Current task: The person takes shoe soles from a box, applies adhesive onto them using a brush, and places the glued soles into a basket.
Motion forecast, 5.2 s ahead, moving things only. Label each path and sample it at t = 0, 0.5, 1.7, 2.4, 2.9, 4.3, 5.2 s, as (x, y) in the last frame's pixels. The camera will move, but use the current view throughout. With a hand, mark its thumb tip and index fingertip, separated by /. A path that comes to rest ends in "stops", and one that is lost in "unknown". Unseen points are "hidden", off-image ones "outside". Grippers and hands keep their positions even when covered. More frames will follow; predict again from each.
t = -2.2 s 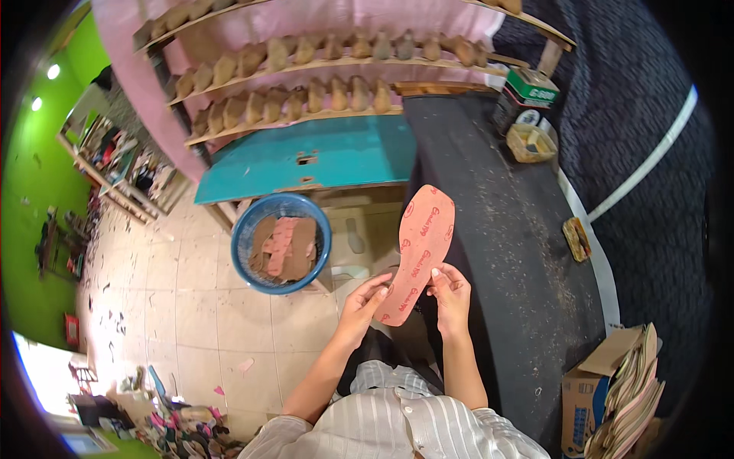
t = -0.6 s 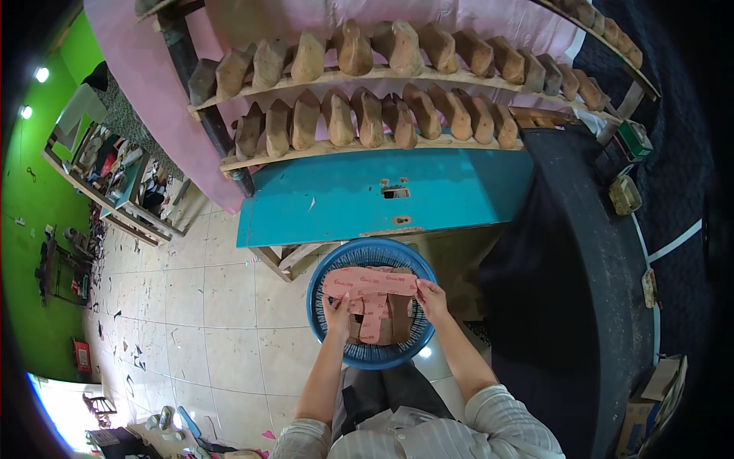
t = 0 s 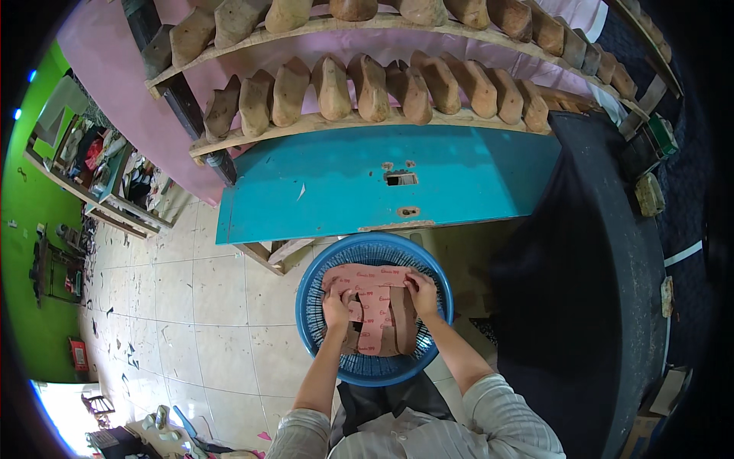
glue brush with red handle: (667, 297) (667, 297) (667, 297) (667, 297) (667, 297) (667, 297) (676, 310)
left hand: (350, 290)/(338, 282) (370, 313)/(365, 311) (626, 371)/(627, 368) (641, 395)/(641, 393) (636, 409)/(636, 408) (663, 267)/(661, 293) (655, 265)/(652, 303)
right hand: (407, 282)/(410, 273) (426, 313)/(433, 307) (644, 403)/(646, 404) unknown

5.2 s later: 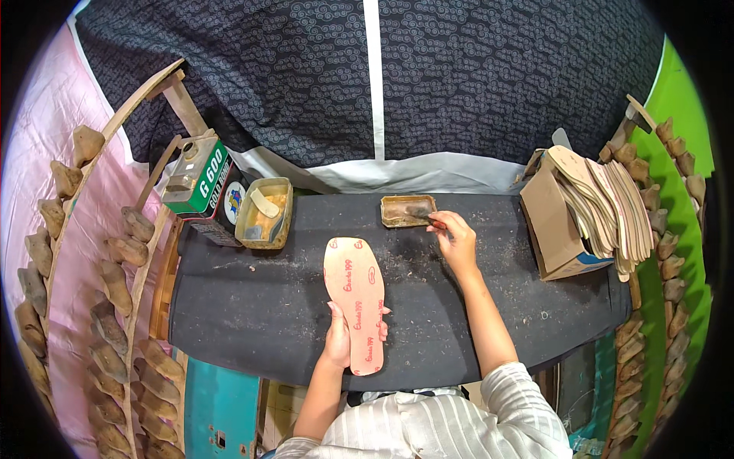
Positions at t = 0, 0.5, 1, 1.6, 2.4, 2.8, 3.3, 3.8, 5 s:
glue brush with red handle: (427, 216) (368, 286) (370, 286) (399, 258) (375, 299) (377, 301) (365, 313) (362, 312) (401, 263)
left hand: (324, 301)/(379, 301) (331, 304)/(381, 300) (334, 309)/(382, 306) (333, 313)/(382, 309) (331, 315)/(377, 305) (331, 317)/(380, 308) (329, 316)/(376, 306) (322, 314)/(368, 303) (326, 310)/(379, 306)
right hand: (436, 226)/(434, 215) (385, 314)/(386, 301) (390, 312)/(388, 305) (408, 289)/(411, 279) (395, 330)/(397, 323) (396, 333)/(403, 325) (391, 341)/(391, 340) (387, 343)/(390, 337) (415, 293)/(414, 283)

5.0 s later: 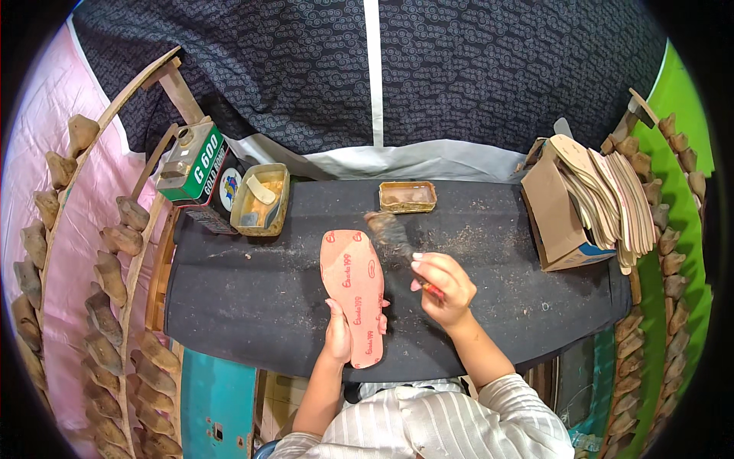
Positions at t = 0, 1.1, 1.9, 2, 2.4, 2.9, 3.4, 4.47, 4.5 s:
glue brush with red handle: (400, 248) (405, 245) (357, 302) (378, 267) (356, 301) (356, 307) (355, 310) (372, 306) (364, 311)
right hand: (415, 280)/(414, 269) (415, 281)/(420, 269) (388, 326)/(384, 322) (398, 301)/(398, 293) (386, 328)/(383, 321) (386, 337)/(387, 332) (390, 336)/(390, 335) (405, 330)/(410, 326) (399, 339)/(401, 334)

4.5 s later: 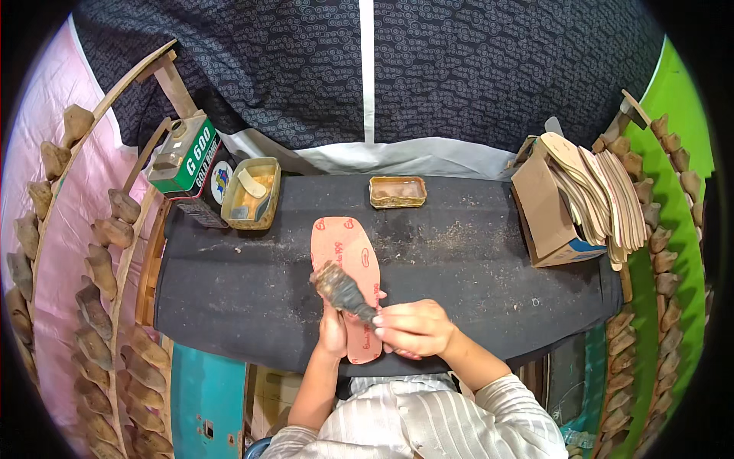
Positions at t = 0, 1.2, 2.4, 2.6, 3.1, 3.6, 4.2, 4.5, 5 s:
pink printed insole: (351, 287) (353, 289) (344, 290) (342, 292) (337, 294) (330, 290) (333, 277) (324, 275) (339, 280)
glue brush with red handle: (354, 302) (345, 307) (355, 301) (398, 243) (413, 191) (410, 189) (332, 278) (343, 302) (342, 288)
left hand: (314, 291)/(368, 282) (317, 292)/(364, 281) (311, 292)/(357, 281) (309, 294)/(360, 286) (305, 295)/(354, 286) (299, 294)/(347, 282) (302, 280)/(339, 263) (297, 277)/(337, 263) (309, 281)/(346, 266)
right hand: (390, 330)/(391, 325) (374, 341)/(375, 336) (382, 328)/(384, 321) (417, 268)/(414, 258) (428, 200)/(421, 187) (426, 196)/(421, 184) (360, 313)/(356, 304) (372, 329)/(366, 322) (377, 325)/(370, 314)

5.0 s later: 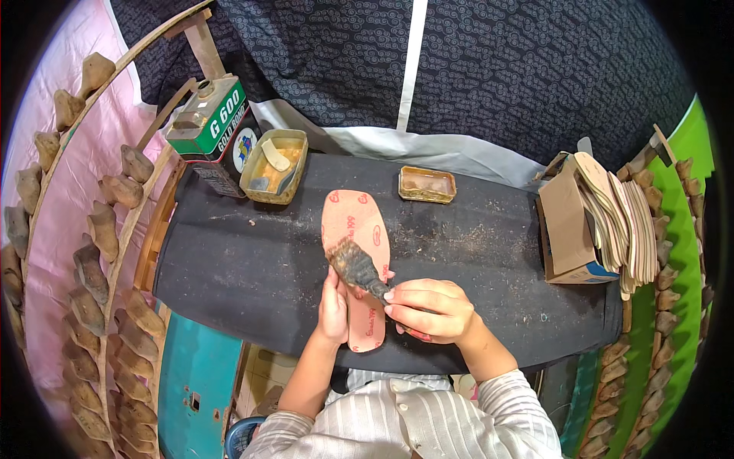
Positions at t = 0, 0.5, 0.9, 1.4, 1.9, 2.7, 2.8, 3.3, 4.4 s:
pink printed insole: (359, 269) (343, 264) (351, 268) (344, 267) (347, 271) (345, 272) (344, 272) (343, 273) (324, 266)
glue brush with red handle: (368, 279) (385, 292) (375, 260) (395, 283) (451, 189) (394, 244) (384, 247) (380, 246) (380, 276)
left hand: (327, 265)/(368, 254) (312, 263)/(354, 250) (318, 266)/(361, 254) (310, 266)/(354, 253) (307, 271)/(365, 260) (304, 274)/(362, 262) (302, 274)/(361, 261) (301, 275)/(360, 261) (284, 272)/(335, 249)
right hand: (399, 323)/(395, 311) (412, 325)/(408, 311) (400, 301)/(398, 284) (418, 309)/(418, 295) (465, 202)/(459, 186) (413, 278)/(418, 262) (405, 292)/(408, 276) (402, 293)/(404, 279) (399, 313)/(399, 299)

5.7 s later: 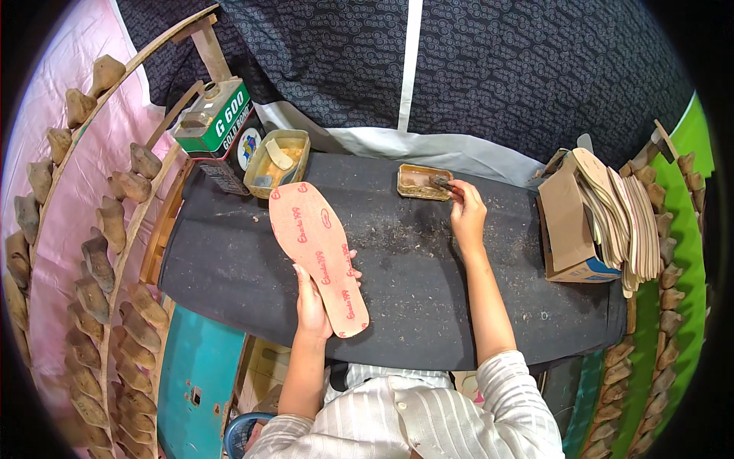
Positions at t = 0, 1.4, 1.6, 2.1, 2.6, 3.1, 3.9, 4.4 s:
pink printed insole: (320, 257) (303, 244) (295, 242) (286, 246) (281, 247) (285, 249) (295, 251) (292, 251)
glue brush with red handle: (447, 186) (356, 316) (367, 332) (370, 323) (377, 313) (356, 306) (368, 300) (366, 299)
left hand: (292, 263)/(334, 243) (274, 254)/(316, 229) (269, 253)/(309, 226) (261, 255)/(295, 225) (256, 257)/(288, 226) (260, 260)/(291, 229) (266, 262)/(302, 233) (268, 265)/(303, 235)
right hand: (457, 196)/(452, 182) (384, 339)/(374, 330) (387, 354)/(383, 345) (394, 346)/(386, 335) (403, 335)/(394, 324) (381, 335)/(375, 325) (392, 328)/(387, 315) (389, 325)/(385, 312)

